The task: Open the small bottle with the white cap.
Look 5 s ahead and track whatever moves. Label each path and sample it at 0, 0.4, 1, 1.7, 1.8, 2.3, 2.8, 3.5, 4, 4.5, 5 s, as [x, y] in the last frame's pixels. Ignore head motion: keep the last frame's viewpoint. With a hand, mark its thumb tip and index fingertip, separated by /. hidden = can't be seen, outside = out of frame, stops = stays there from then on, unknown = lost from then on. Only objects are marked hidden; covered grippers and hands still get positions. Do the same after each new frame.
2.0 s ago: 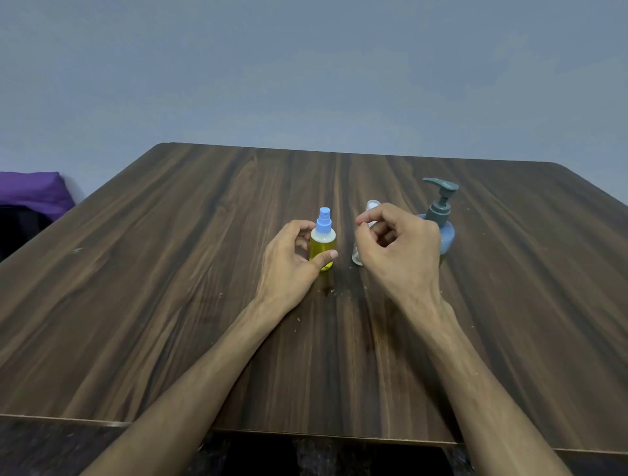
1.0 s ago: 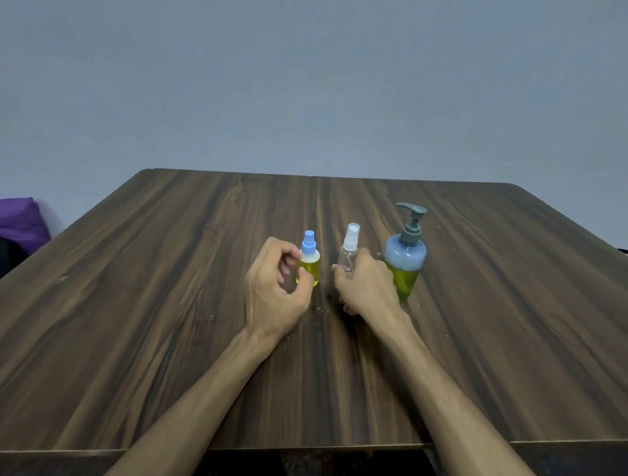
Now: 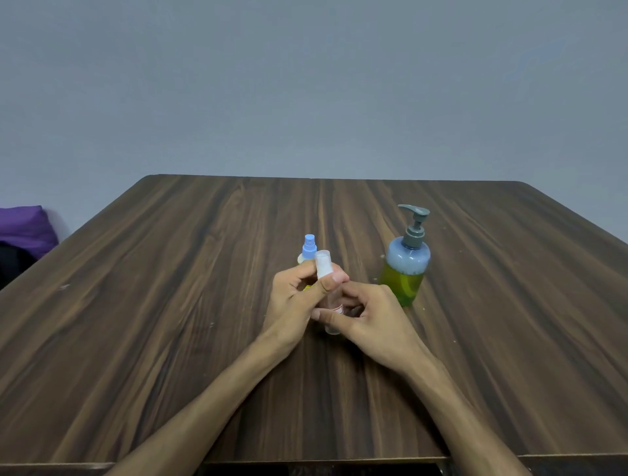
small clear bottle: [333, 306] [338, 306] [340, 305] [343, 297] [348, 297] [362, 278] [356, 285] [358, 284] [352, 288] [350, 291] [341, 295]
white spray cap with tube: [324, 264] [325, 268] [305, 275] [280, 250] [263, 250] [304, 287] [308, 306] [302, 292] [277, 284] [286, 292] hidden
left hand: [343, 275]/[339, 284] [329, 279]/[345, 271] [338, 271]/[321, 268] [288, 246]/[294, 251] [270, 246]/[275, 243] [311, 283]/[308, 275] [319, 312]/[315, 294] [308, 293]/[300, 286] [283, 283]/[273, 283] [296, 289]/[278, 278] [344, 298]/[334, 278]
right hand: [314, 310]/[324, 311] [317, 310]/[330, 308] [321, 311]/[330, 298] [329, 307]/[340, 295] [333, 305]/[343, 292] [346, 280]/[358, 267] [339, 289]/[351, 279] [340, 285]/[352, 276] [336, 291]/[347, 279] [333, 294]/[345, 282] [330, 303]/[334, 297]

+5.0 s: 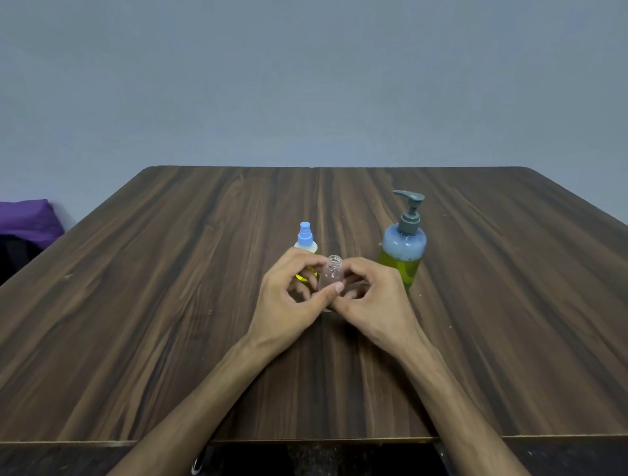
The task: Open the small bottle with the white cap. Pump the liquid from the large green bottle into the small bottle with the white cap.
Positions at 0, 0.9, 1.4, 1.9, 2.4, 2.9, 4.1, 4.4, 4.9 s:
small clear bottle: [332, 280] [330, 281] [319, 262] [320, 250] stops
large green pump bottle: [402, 251] [388, 262] [355, 288] stops
left hand: [338, 284]/[328, 265] [336, 281]/[328, 261] [323, 262]/[321, 243] [333, 246]/[334, 224] stops
right hand: [324, 289]/[328, 283] [399, 189]/[377, 227] [365, 214]/[336, 258] [363, 221]/[346, 252] [365, 218]/[349, 260] [361, 220]/[347, 262] [359, 221]/[343, 251] stops

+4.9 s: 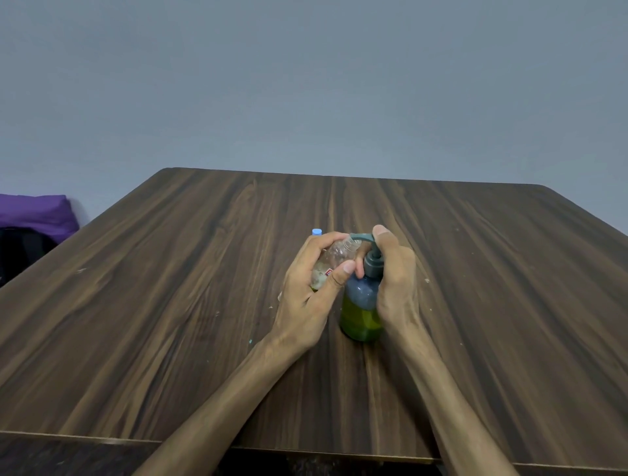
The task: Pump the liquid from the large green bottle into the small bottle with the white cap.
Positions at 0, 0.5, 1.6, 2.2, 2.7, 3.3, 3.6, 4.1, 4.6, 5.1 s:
right hand: [370, 231]/[354, 260] [366, 229]/[355, 264] [370, 228]/[353, 255] [366, 222]/[353, 249] [356, 185]/[344, 214] [337, 209]/[335, 235] [338, 221]/[334, 245] [339, 222]/[332, 248] [328, 204]/[333, 239] [321, 184]/[325, 235]

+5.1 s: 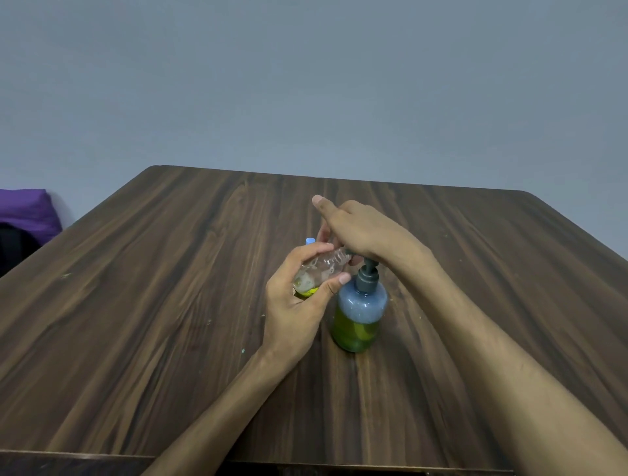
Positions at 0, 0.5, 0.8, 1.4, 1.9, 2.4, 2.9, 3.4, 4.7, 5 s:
right hand: [316, 195]/[319, 245] [320, 192]/[327, 248] [318, 192]/[330, 248] [335, 202]/[343, 235] [332, 206]/[343, 238] [331, 203]/[345, 237] [330, 204]/[343, 238] [329, 200]/[346, 237] stops

